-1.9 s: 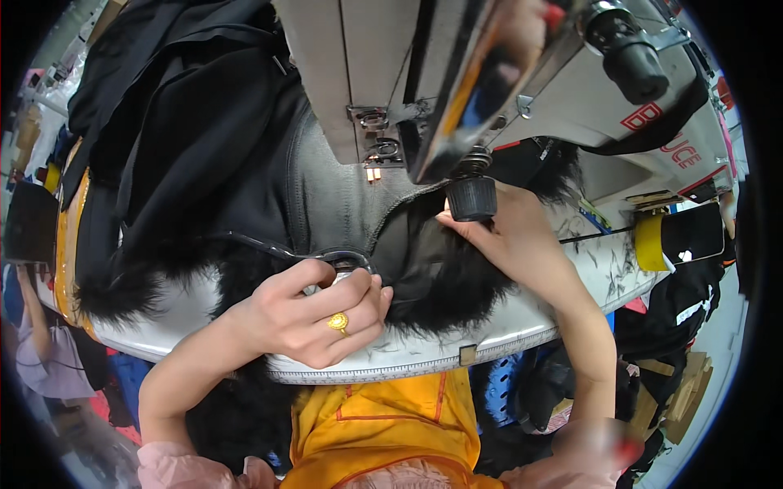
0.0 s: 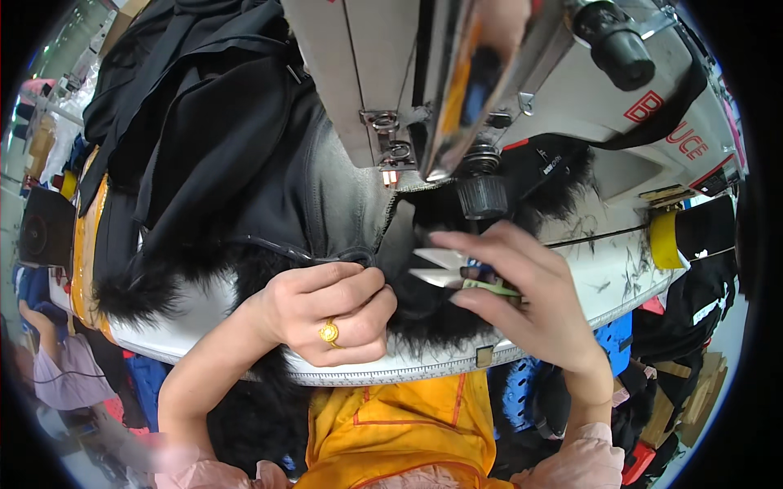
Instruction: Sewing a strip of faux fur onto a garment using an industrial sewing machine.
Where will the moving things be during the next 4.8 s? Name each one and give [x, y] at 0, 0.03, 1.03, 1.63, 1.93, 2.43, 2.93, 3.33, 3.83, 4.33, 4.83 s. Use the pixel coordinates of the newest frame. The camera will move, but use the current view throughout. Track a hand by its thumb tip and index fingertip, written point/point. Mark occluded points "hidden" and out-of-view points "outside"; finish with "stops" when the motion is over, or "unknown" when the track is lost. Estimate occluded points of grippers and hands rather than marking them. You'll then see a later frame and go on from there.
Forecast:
green and blue thread snips: [470, 274] [461, 276] [435, 285] [435, 286] [433, 285] [430, 284] [422, 287] [421, 288] [419, 285] [417, 285] [423, 257]
right hand: [456, 294]/[444, 242] [449, 297]/[440, 242] [428, 307]/[421, 252] [430, 307]/[423, 253] [428, 307]/[424, 251] [422, 306]/[420, 251] [422, 302]/[417, 258] [421, 306]/[417, 259] [421, 305]/[413, 258] [423, 306]/[419, 260] [403, 284]/[399, 224]

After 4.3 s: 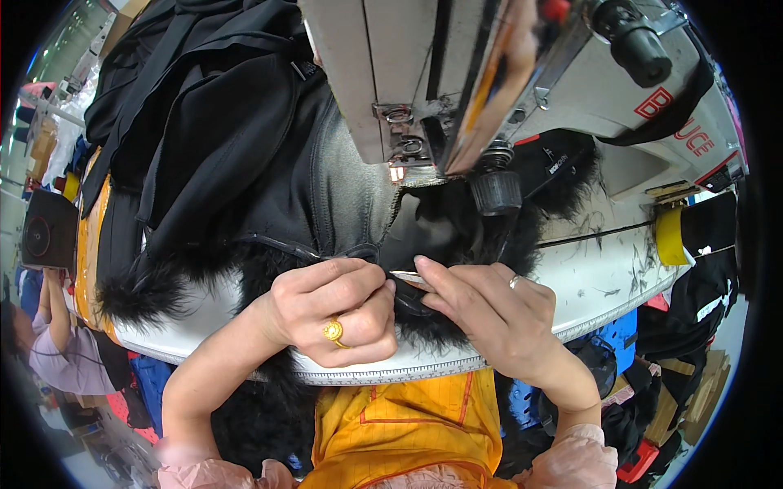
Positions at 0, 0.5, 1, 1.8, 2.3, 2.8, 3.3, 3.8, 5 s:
black garment with faux fur trim: [340, 202] [343, 198] [344, 197] [339, 182] [343, 193] [344, 186] [342, 185] [346, 184] [326, 142]
green and blue thread snips: [427, 282] [431, 253] [453, 242] [568, 203] [597, 210] [618, 215] stops
left hand: [387, 298]/[370, 313] [382, 299]/[370, 311] [388, 293]/[393, 293] [430, 281]/[434, 247] [395, 291]/[409, 285] [394, 281]/[385, 289] [411, 297]/[416, 284] [406, 280]/[419, 274] [366, 226]/[382, 213]
right hand: [432, 304]/[428, 258] [412, 282]/[408, 222] [429, 263]/[442, 223] [536, 211]/[526, 203] [576, 239]/[585, 201] [468, 320]/[461, 315] [495, 331]/[481, 317] [470, 313]/[457, 295] [468, 249]/[455, 230]

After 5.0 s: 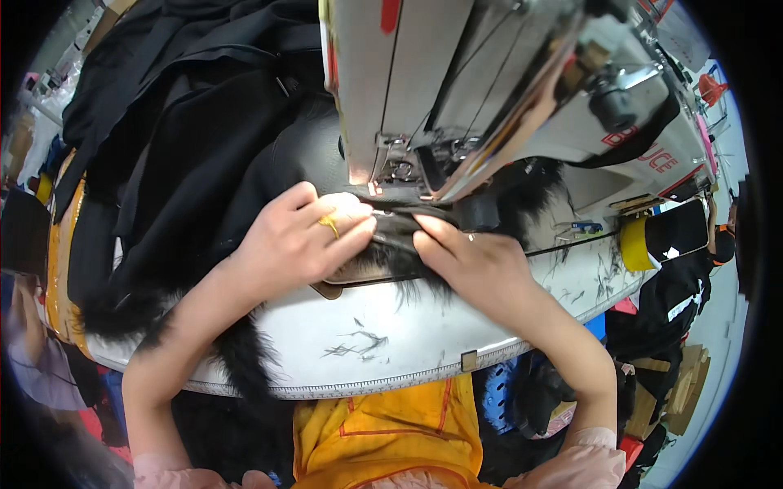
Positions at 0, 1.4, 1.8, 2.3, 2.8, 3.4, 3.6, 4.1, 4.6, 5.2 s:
black garment with faux fur trim: [306, 159] [307, 173] [306, 168] [304, 166] [296, 145] [288, 176] [289, 179] [290, 192] [295, 126] [300, 142]
left hand: [342, 242]/[358, 230] [339, 260]/[362, 232] [338, 256]/[364, 229] [341, 255]/[364, 235] [337, 231]/[361, 210] [386, 290]/[364, 260] [376, 279]/[370, 261] [374, 289]/[371, 260] [341, 203]/[359, 195] [336, 229]/[360, 209]
right hand: [440, 263]/[428, 245] [413, 269]/[393, 237] [429, 255]/[391, 235] [426, 261]/[384, 232] [422, 236]/[400, 209] [426, 246]/[422, 225] [425, 259]/[430, 212] [419, 279]/[412, 239] [431, 192]/[419, 176] [417, 237]/[393, 213]

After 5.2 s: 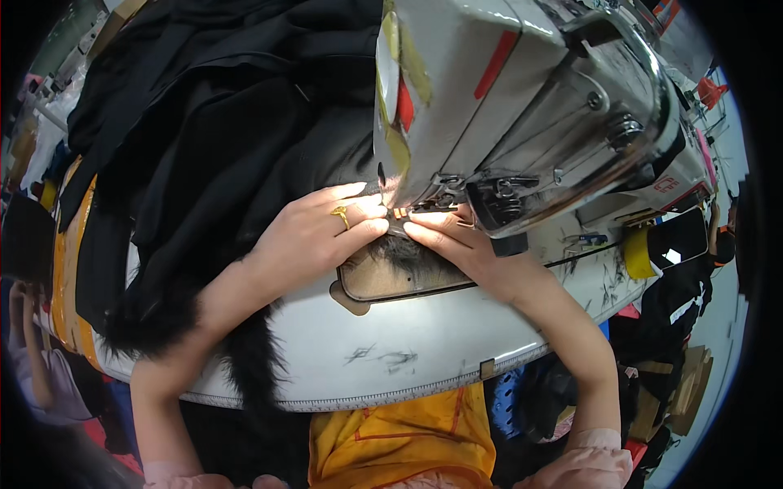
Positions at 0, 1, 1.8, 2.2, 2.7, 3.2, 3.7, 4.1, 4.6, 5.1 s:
left hand: [358, 246]/[382, 226] [357, 249]/[381, 224] [356, 248]/[376, 220] [354, 246]/[374, 218] [352, 240]/[374, 206] [354, 249]/[373, 226] [354, 251]/[372, 223] [372, 242]/[364, 226] [354, 254]/[366, 231] [358, 255]/[359, 244]
right hand: [435, 252]/[412, 229] [443, 251]/[431, 241] [452, 248]/[454, 254] [448, 248]/[432, 238] [435, 250]/[413, 233] [442, 246]/[421, 231] [456, 248]/[455, 247] [454, 248]/[418, 232] [451, 253]/[450, 230] [438, 250]/[438, 233]

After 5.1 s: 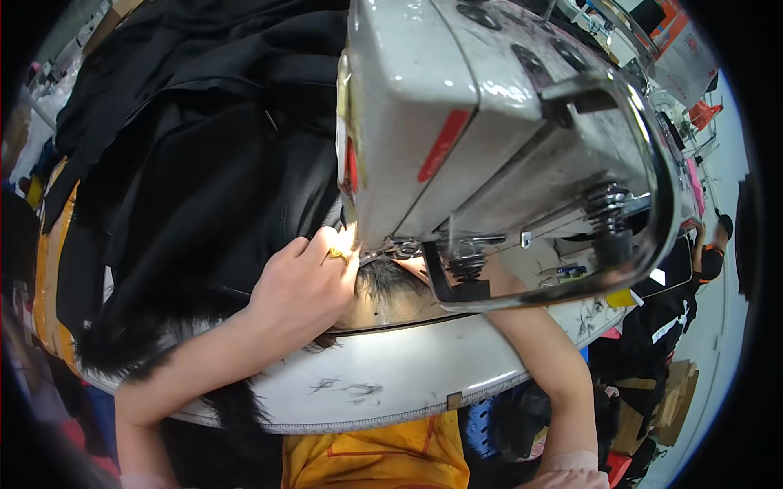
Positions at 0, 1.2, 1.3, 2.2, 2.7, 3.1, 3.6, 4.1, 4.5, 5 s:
black garment with faux fur trim: [291, 196] [284, 200] [284, 200] [294, 218] [294, 213] [295, 217] [293, 221] [294, 220] [295, 219] [290, 208]
left hand: [329, 283]/[330, 273] [329, 287]/[326, 282] [329, 286]/[326, 281] [333, 301]/[352, 267] [337, 294]/[358, 264] [335, 301]/[358, 278] [336, 309]/[358, 285] [334, 305]/[354, 285] [334, 303]/[353, 284] [340, 288]/[351, 279]
right hand: [412, 277]/[413, 260] [400, 275]/[397, 271] [403, 276]/[393, 268] [420, 294]/[384, 282] [418, 301]/[385, 289] [425, 301]/[388, 281] [415, 300]/[386, 286] [407, 301]/[377, 288] [411, 301]/[375, 289] [411, 313]/[368, 280]

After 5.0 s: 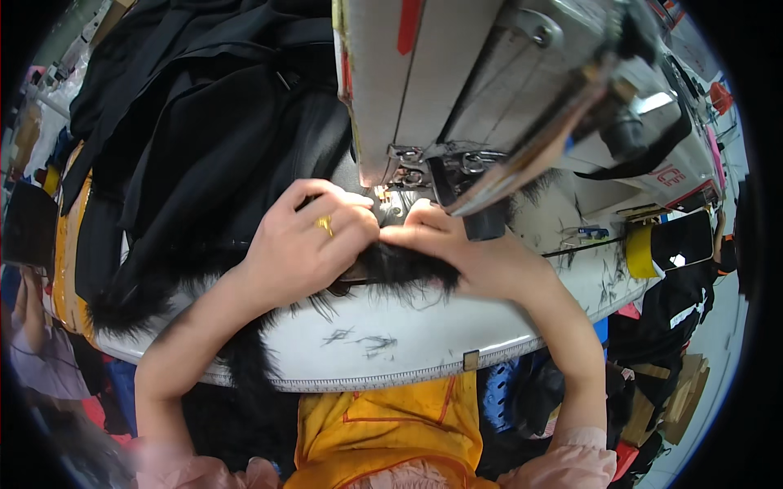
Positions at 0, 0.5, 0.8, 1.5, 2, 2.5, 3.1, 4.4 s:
black garment with faux fur trim: [306, 159] [294, 165] [312, 177] [312, 178] [320, 195] [320, 199] [319, 198] [319, 189]
left hand: [356, 238]/[368, 227] [380, 242]/[388, 224] [353, 266]/[379, 246] [344, 273]/[373, 250] [361, 273]/[372, 266] [363, 277]/[373, 271] [354, 273]/[347, 285] [357, 262]/[360, 266]
right hand: [430, 268]/[385, 230] [446, 240]/[433, 202] [460, 294]/[423, 270] [463, 292]/[434, 260] [448, 312]/[422, 280] [450, 318]/[419, 280] [404, 264]/[399, 251] [399, 282]/[391, 248]

